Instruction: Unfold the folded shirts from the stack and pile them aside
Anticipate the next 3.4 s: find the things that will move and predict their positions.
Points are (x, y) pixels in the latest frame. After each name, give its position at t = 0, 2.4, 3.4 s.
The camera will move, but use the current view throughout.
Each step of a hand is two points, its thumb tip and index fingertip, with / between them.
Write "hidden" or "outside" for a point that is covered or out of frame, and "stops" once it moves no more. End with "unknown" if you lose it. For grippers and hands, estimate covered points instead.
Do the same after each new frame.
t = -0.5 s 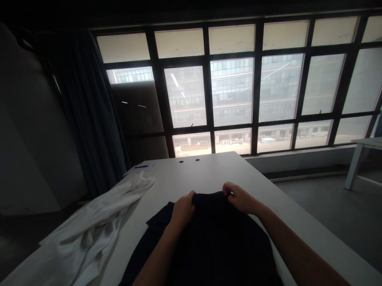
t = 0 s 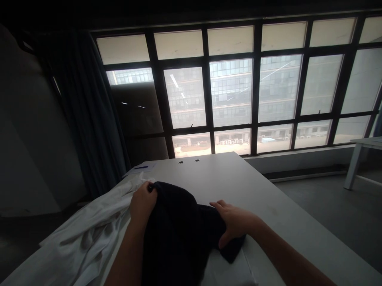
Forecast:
dark navy shirt: (182, 234) (122, 226) (122, 226)
white shirt: (233, 272) (233, 272) (225, 225)
left hand: (155, 187)/(156, 187) (152, 226)/(152, 210) (194, 227)/(190, 208)
right hand: (224, 250)/(209, 205) outside/(207, 270) (236, 181)/(241, 185)

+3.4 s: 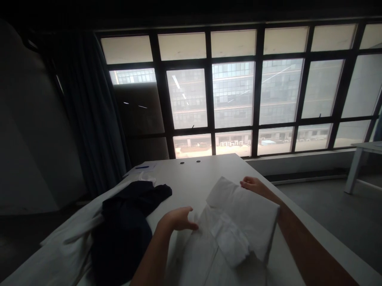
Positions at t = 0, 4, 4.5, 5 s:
white shirt: (230, 226) (264, 206) (215, 207) (104, 217)
left hand: (199, 228)/(194, 210) (239, 236)/(232, 220) (134, 251)/(141, 222) (99, 225)/(99, 205)

